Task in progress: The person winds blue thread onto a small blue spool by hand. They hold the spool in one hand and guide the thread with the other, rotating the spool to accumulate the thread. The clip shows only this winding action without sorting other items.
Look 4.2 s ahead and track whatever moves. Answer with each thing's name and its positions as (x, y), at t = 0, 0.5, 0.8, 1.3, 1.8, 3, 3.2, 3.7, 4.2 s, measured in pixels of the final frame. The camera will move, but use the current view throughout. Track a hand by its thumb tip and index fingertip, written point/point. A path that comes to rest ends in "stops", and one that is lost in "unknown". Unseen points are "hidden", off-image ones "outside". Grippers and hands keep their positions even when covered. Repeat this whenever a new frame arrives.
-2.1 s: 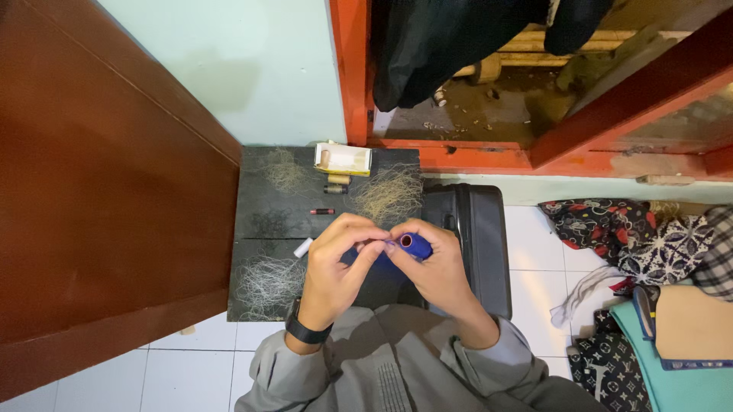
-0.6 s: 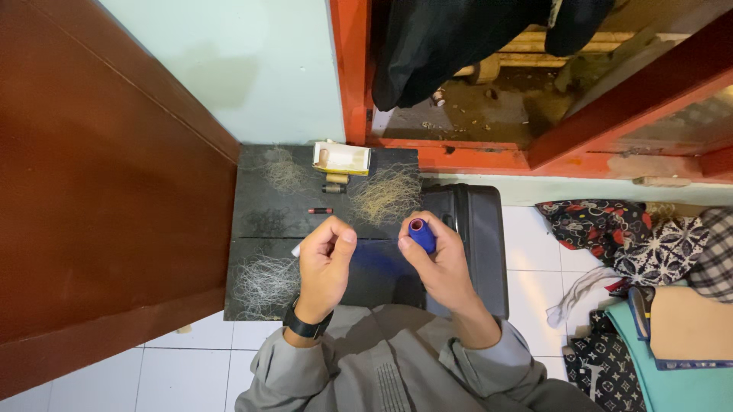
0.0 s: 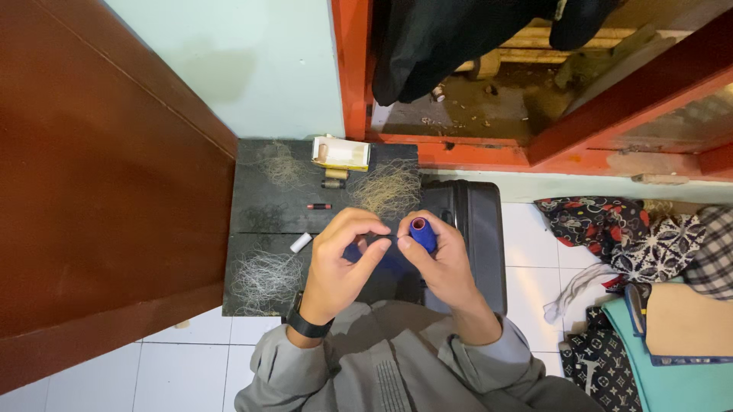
loose blue thread: (391, 243) (395, 244) (391, 240) (383, 241) (373, 244) (378, 250) (387, 244) (383, 243) (375, 247)
left hand: (386, 243)/(382, 229) (390, 245)/(387, 236) (384, 244)/(382, 236) (358, 232)/(357, 231) (325, 221)/(329, 223) (361, 231)/(361, 221) (382, 247)/(376, 236) (378, 245)/(373, 239) (360, 237)/(357, 236)

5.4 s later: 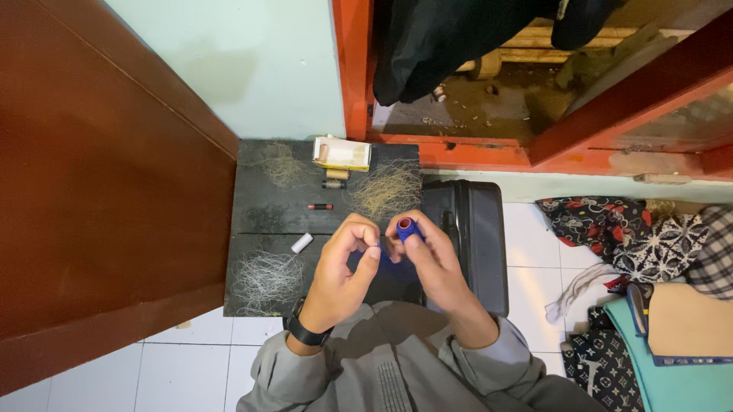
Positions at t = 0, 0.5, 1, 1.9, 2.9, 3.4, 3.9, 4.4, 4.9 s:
blue thread spool: (409, 231) (418, 247) (420, 254) (421, 247) (437, 242) (427, 251) (414, 264) (419, 258) (421, 252)
left hand: (379, 250)/(373, 247) (378, 251)/(374, 246) (382, 252)/(378, 245) (348, 236)/(346, 236) (334, 225)/(326, 193) (385, 246)/(378, 235) (376, 242)/(372, 235) (369, 239)/(365, 237) (363, 236)/(367, 238)
right hand: (404, 235)/(390, 235) (388, 253)/(395, 244) (389, 255)/(394, 249) (394, 243)/(396, 243) (404, 232)/(404, 229) (393, 239)/(396, 232) (384, 245)/(389, 238) (384, 246)/(391, 237) (391, 240)/(395, 235)

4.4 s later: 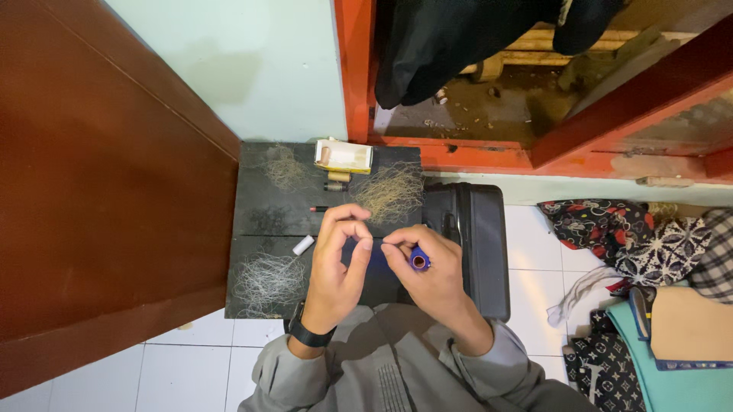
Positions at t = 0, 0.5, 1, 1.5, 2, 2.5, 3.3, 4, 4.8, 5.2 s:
loose blue thread: (377, 246) (379, 246) (384, 241) (391, 241) (386, 248) (386, 251) stops
left hand: (369, 241)/(365, 238) (364, 238)/(367, 240) (369, 243)/(371, 244) (386, 246)/(388, 233) (378, 246)/(379, 248) (378, 255)/(379, 257) (381, 256)/(375, 252) (376, 256)/(369, 250) (381, 262)/(375, 260) (374, 259)/(369, 257)
right hand: (384, 248)/(392, 239) (391, 241)/(396, 237) (397, 237)/(401, 231) (398, 238)/(401, 232) (395, 245)/(397, 238) (393, 242)/(398, 236) (392, 249)/(397, 243) stops

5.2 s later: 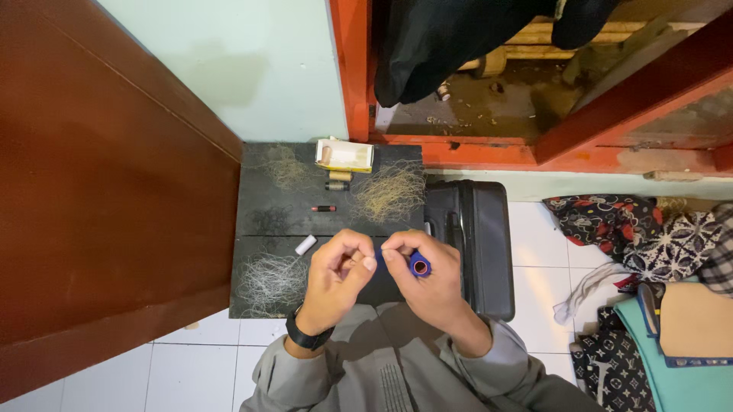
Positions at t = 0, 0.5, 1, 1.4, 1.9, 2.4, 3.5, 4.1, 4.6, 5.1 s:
blue thread spool: (420, 265) (423, 263) (421, 264) (418, 263) (424, 261) (419, 262) (433, 249) (477, 226) (485, 226) (493, 224)
left hand: (372, 262)/(367, 259) (365, 248)/(373, 252) (378, 254)/(377, 245) (375, 251)/(373, 248) (376, 253)/(372, 242) (373, 254)/(373, 252) (336, 229)/(365, 222) (349, 217)/(373, 240) (328, 213)/(347, 230) (316, 209)/(335, 227)
right hand: (387, 250)/(391, 244) (391, 248)/(396, 243) (388, 248)/(392, 240) (386, 249)/(388, 241) (391, 246)/(395, 238) (388, 247)/(392, 239) (399, 233)/(404, 228) (457, 205)/(455, 204) (478, 199)/(474, 196) (488, 195)/(485, 194)

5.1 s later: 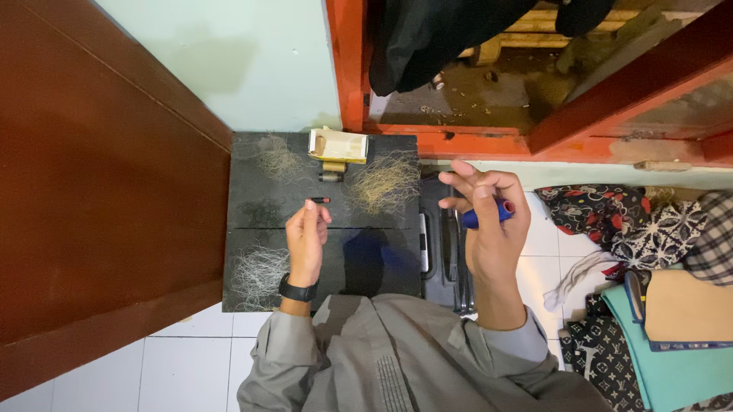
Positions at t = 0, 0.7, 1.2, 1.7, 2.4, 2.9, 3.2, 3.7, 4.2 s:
blue thread spool: (488, 214) (508, 211) (521, 212) (503, 224) (454, 233) (470, 229) (475, 227) (478, 227) (482, 226)
loose blue thread: (362, 243) (363, 244) (366, 246) (368, 247) (393, 243) (374, 246) stops
left hand: (309, 202)/(328, 220) (330, 208)/(329, 226) (337, 214)/(325, 234) (350, 218)/(343, 228) (361, 204)/(396, 229) (346, 202)/(359, 235) (359, 206)/(349, 229) (356, 205)/(341, 228) (350, 206)/(336, 231)
right hand: (482, 185)/(479, 184) (506, 182)/(504, 181) (519, 184)/(520, 178) (496, 204)/(491, 201) (441, 217)/(437, 215) (461, 211)/(457, 208) (467, 209)/(464, 207) (470, 208)/(467, 206) (473, 207)/(470, 205)

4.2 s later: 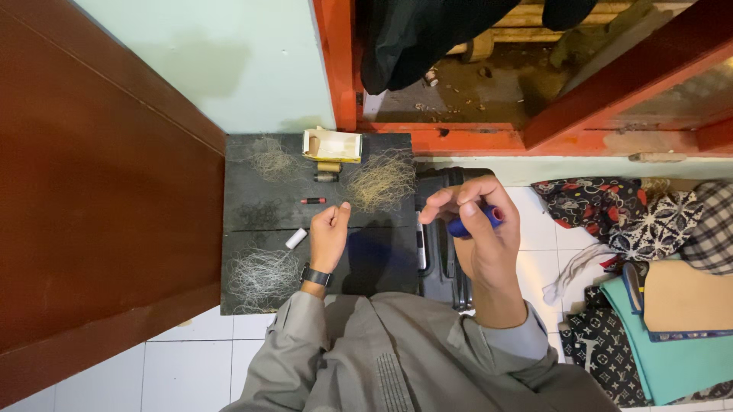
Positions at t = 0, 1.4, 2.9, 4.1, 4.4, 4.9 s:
blue thread spool: (475, 222) (451, 223) (369, 234) (355, 229) (350, 232) (335, 222)
loose blue thread: (366, 245) (369, 250) (369, 250) (358, 252) (356, 253) (351, 212)
left hand: (346, 204)/(331, 229) (346, 207)/(347, 195) (365, 237)/(365, 223) (353, 238)/(352, 217) (343, 241)/(343, 219) (326, 233)/(330, 210)
right hand: (467, 204)/(463, 202) (448, 199)/(432, 204) (379, 243)/(370, 219) (373, 255)/(370, 249) (371, 234)/(360, 218) (364, 210)/(360, 206)

